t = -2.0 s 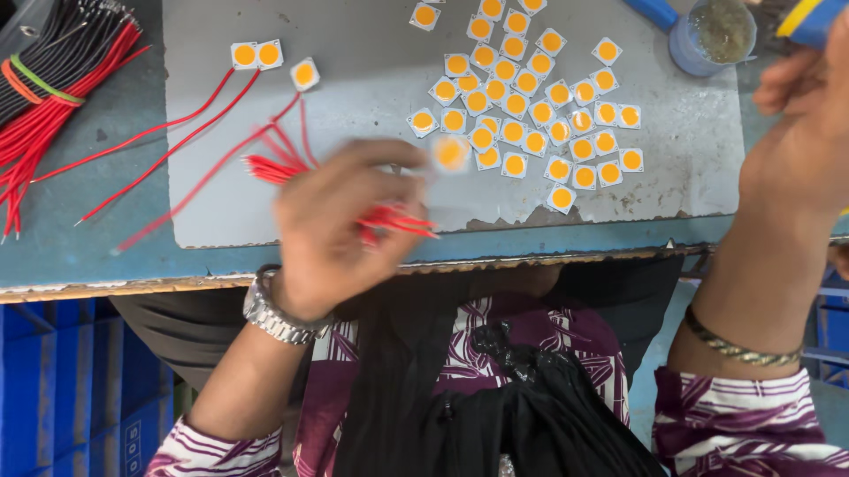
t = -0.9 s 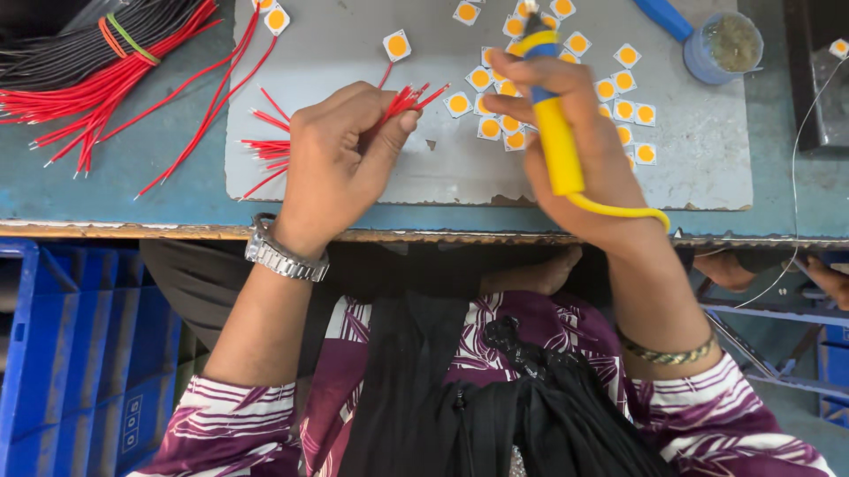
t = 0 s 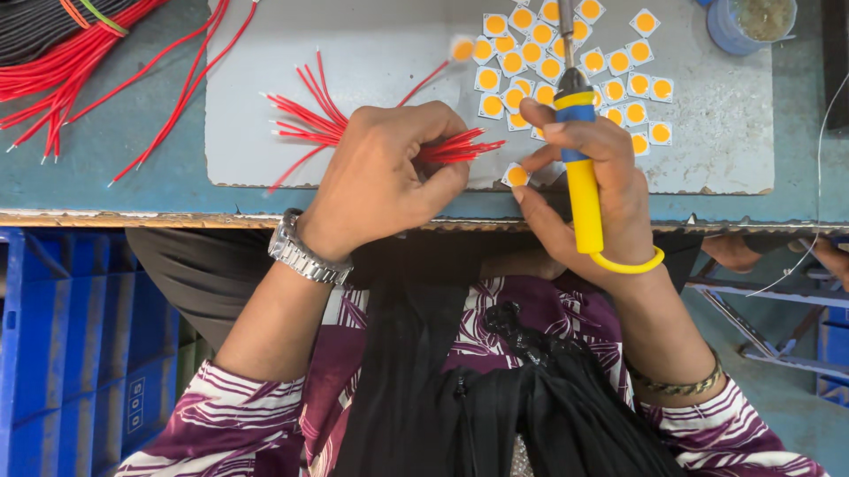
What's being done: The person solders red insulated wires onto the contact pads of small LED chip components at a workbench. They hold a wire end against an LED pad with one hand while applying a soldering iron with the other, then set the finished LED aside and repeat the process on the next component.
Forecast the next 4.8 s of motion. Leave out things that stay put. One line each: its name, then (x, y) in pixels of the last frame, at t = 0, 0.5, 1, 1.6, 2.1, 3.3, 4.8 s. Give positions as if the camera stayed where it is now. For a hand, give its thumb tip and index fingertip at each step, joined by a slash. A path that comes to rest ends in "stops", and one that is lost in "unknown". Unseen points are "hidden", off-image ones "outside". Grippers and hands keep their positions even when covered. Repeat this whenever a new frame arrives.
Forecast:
yellow and blue soldering iron: (576, 122) (572, 124) (571, 106) (585, 86) (792, 160) (688, 174) (673, 153)
small bunch of red wires: (385, 143) (385, 145) (406, 141) (413, 130) (408, 127) (401, 132) (397, 129)
square yellow LED chip: (462, 49) (453, 35) (475, 17) (477, 6) (469, 13) (471, 33) (452, 16)
left hand: (458, 165)/(451, 143) (455, 179)/(451, 155) (483, 186)/(484, 159) (492, 174)/(510, 137) (488, 172)/(502, 136) (482, 178)/(487, 144) (470, 174)/(480, 145)
right hand: (529, 190)/(554, 140) (518, 188)/(549, 137) (525, 168)/(551, 114) (539, 158)/(567, 91) (787, 176)/(797, 131) (681, 168)/(692, 165) (679, 136)/(696, 144)

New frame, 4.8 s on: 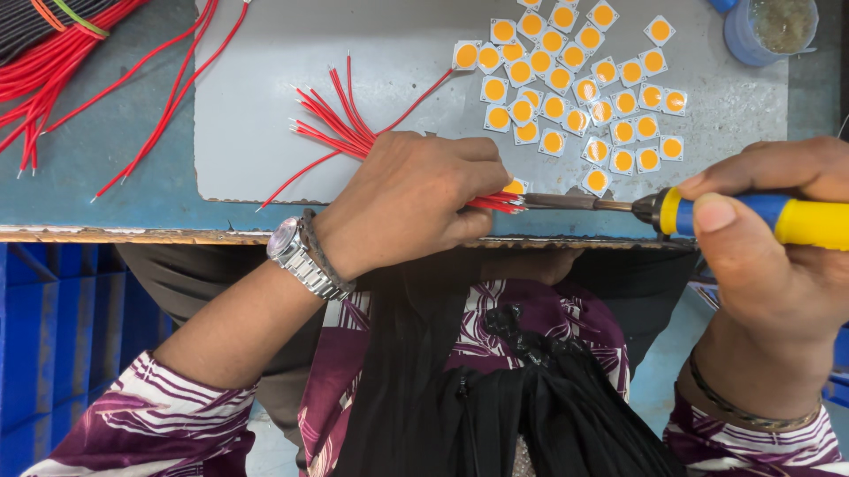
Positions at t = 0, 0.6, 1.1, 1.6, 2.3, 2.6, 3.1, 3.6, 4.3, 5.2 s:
yellow and blue soldering iron: (696, 215) (707, 210) (769, 201) (587, 78) (529, 80) (527, 79) (455, 1) (578, 82) (539, 101) (763, 185)
small bunch of red wires: (405, 170) (401, 168) (399, 167) (295, 120) (317, 117) (292, 112) (307, 117) (352, 139) (367, 143) (367, 137)
square yellow LED chip: (466, 56) (461, 53) (452, 45) outside outside outside outside outside outside hidden
square yellow LED chip: (513, 189) (510, 188) (507, 190) (426, 52) (462, 134) outside (406, 11) (455, 51) (472, 60) (477, 66)
square yellow LED chip: (497, 118) (497, 118) (497, 118) (497, 118) (483, 150) (481, 150) (483, 147) (484, 142) (492, 155) (487, 153)
left hand: (480, 218)/(491, 188) (476, 218)/(482, 190) (470, 223)/(485, 188) (384, 101)/(383, 87) (404, 94)/(405, 74) (383, 68)/(373, 50) (397, 108)/(408, 84) (443, 169)/(437, 141) (459, 187)/(476, 150) (452, 178)/(474, 141)
right hand: (705, 201)/(720, 204) (729, 198)/(730, 202) (780, 184)/(769, 182) (559, 140)/(560, 100) (488, 159)/(499, 95) (502, 161)/(497, 98) (463, 125)/(432, 22) (530, 153)/(565, 108) (504, 172)/(517, 119) (765, 204)/(759, 178)

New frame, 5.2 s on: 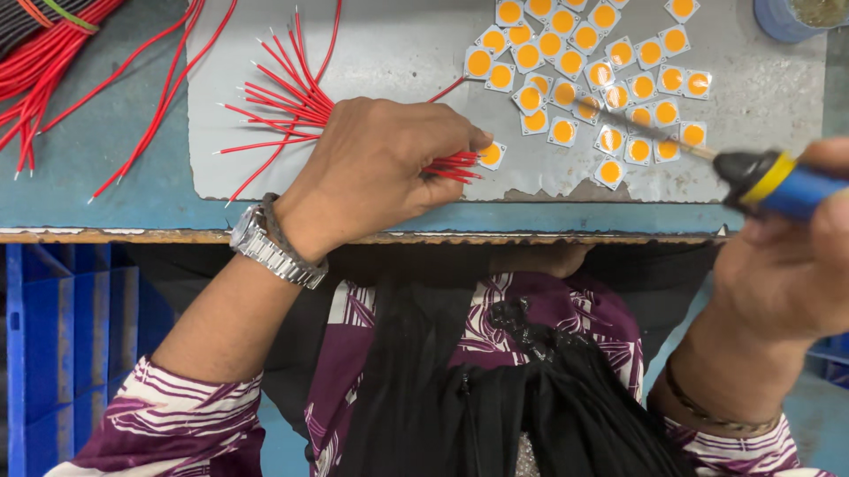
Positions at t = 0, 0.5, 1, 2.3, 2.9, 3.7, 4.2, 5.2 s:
yellow and blue soldering iron: (793, 189) (677, 208) (668, 207) (660, 186) (681, 184) (653, 184) (744, 169) (712, 126)
left hand: (455, 181)/(477, 142) (453, 181)/(471, 146) (453, 181)/(468, 148) (448, 180)/(468, 149) (443, 174)/(464, 149) (444, 181)/(463, 153) (442, 182)/(458, 160) unknown
right hand: (795, 211)/(789, 181) (708, 210)/(712, 204) (695, 210)/(704, 205) (684, 190)/(688, 177) (721, 183)/(709, 172) (685, 189)/(684, 174) (809, 183)/(777, 176) (682, 191)/(715, 96)

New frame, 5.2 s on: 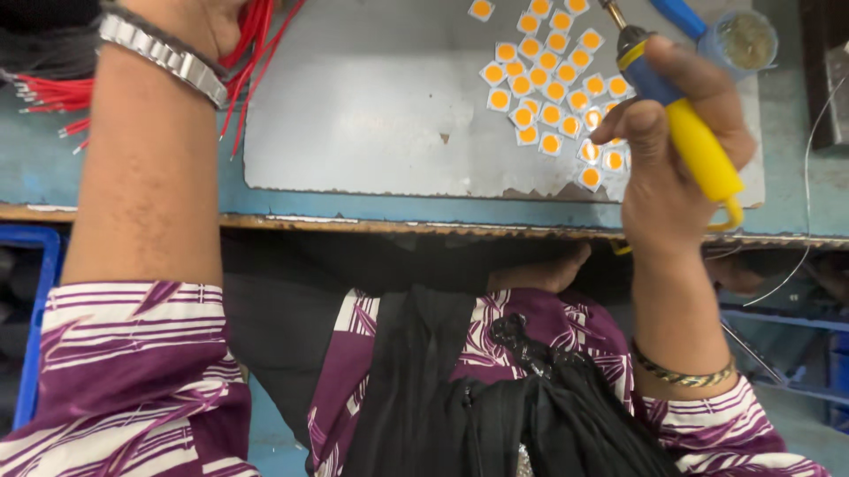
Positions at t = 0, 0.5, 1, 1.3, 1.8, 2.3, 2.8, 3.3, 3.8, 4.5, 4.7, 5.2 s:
yellow and blue soldering iron: (650, 74) (557, 31) (529, 46) (546, 62) (535, 73) (542, 82) (555, 83) (567, 98) (630, 143) (697, 185) (667, 173) (652, 156)
small bunch of red wires: hidden hidden (294, 69) (382, 146) (358, 127) (385, 140) (403, 128) stops
square yellow LED chip: (499, 99) (499, 99) (499, 121) (504, 121) (492, 149) (500, 149) (504, 144) (504, 146) (504, 150) (504, 148) (504, 141) (499, 137)
right hand: (633, 117)/(652, 60) (543, 99)/(540, 52) (493, 130)/(512, 70) (507, 134)/(528, 82) (507, 149)/(520, 94) (508, 159)/(526, 103) (511, 159)/(534, 99) (526, 176)/(560, 116) (567, 196)/(610, 157) (728, 179)/(714, 174) (695, 166)/(686, 165) (674, 146)/(667, 153)

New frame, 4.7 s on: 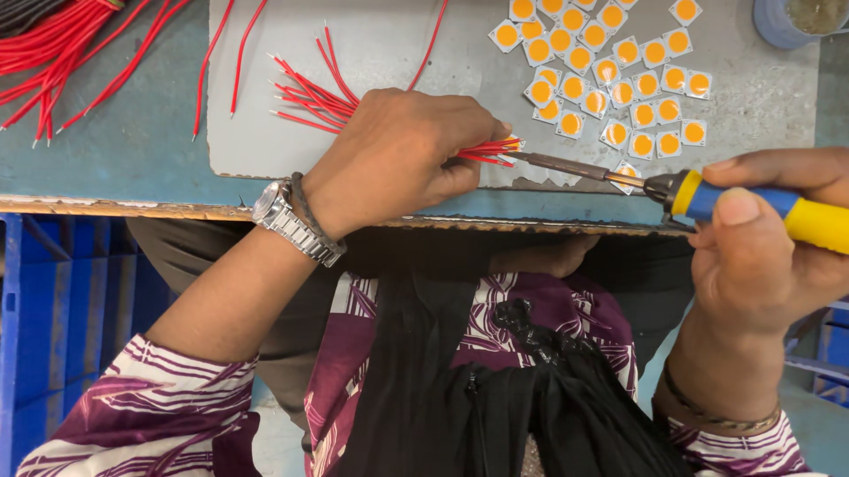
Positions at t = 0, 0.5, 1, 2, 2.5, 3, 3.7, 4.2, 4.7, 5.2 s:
yellow and blue soldering iron: (710, 200) (693, 178) (695, 174) (728, 160) (744, 172) (585, 105) (620, 33) (574, 80) (566, 70) (570, 65)
small bunch of red wires: (395, 131) (394, 126) (399, 121) (407, 118) (397, 111) (302, 58) (358, 96) (359, 102) (366, 108) (367, 102)
square yellow LED chip: (512, 143) (511, 140) (510, 140) (512, 140) (507, 144) outside outside stops
square yellow LED chip: hidden hidden hidden hidden hidden hidden (542, 115) (522, 117) (517, 107) (525, 118)
square yellow LED chip: hidden hidden hidden hidden hidden hidden (516, 123) (503, 144) (500, 136) (502, 126)
left hand: (468, 165)/(491, 135) (464, 160)/(490, 130) (467, 158)/(494, 126) (471, 155)/(497, 126) (466, 146)/(483, 117) (389, 18)/(380, 3) (448, 108)/(449, 87) (444, 126)/(449, 102) (449, 137)/(450, 115) (453, 134)/(452, 112)
right hand: (748, 200)/(733, 190) (725, 170)/(711, 173) (721, 163)/(710, 158) (765, 145)/(733, 162) (810, 166)/(779, 167) (565, 160)/(563, 134) (573, 120)/(595, 48) (516, 148)/(539, 101) (501, 144)/(532, 86) (505, 133)/(536, 77)

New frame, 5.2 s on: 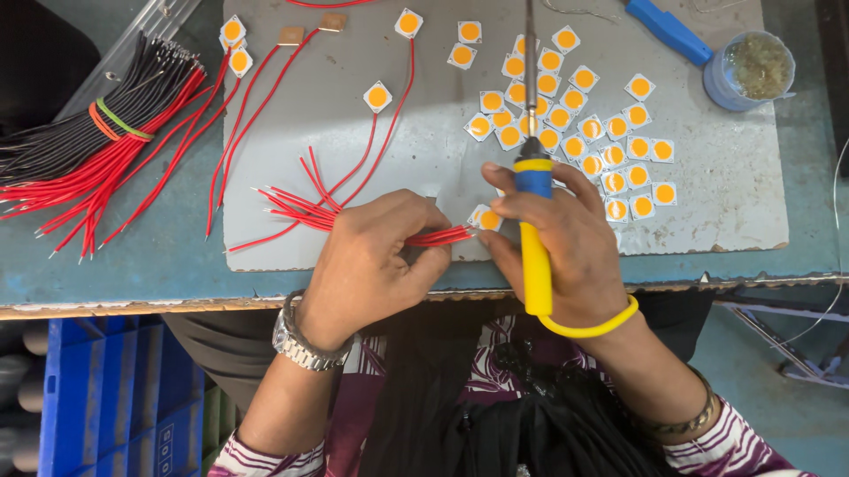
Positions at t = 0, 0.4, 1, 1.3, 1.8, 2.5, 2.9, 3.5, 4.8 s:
yellow and blue soldering iron: (533, 186) (559, 198) (544, 211) (636, 221) (751, 290) (654, 293) (636, 301) (640, 291) (625, 183)
small bunch of red wires: (365, 228) (379, 244) (395, 264) (388, 262) (390, 266) (391, 268) (389, 269) (390, 268) (333, 222)
square yellow LED chip: (501, 225) (507, 231) (496, 241) (491, 244) (488, 248) (491, 248) (488, 248) (489, 249) (399, 119)
left hand: (441, 245)/(438, 228) (449, 275)/(454, 250) (463, 301)/(454, 278) (451, 296)/(443, 276) (450, 293)/(443, 276) (453, 290)/(443, 279) (451, 291)/(444, 279) (451, 292)/(444, 279) (404, 197)/(398, 176)
right hand: (486, 235)/(504, 204) (508, 246)/(528, 218) (498, 263)/(514, 226) (593, 260)/(616, 219) (771, 302)/(769, 259) (658, 287)/(667, 262) (639, 291)/(654, 270) (641, 282)/(651, 262) (605, 230)/(607, 190)

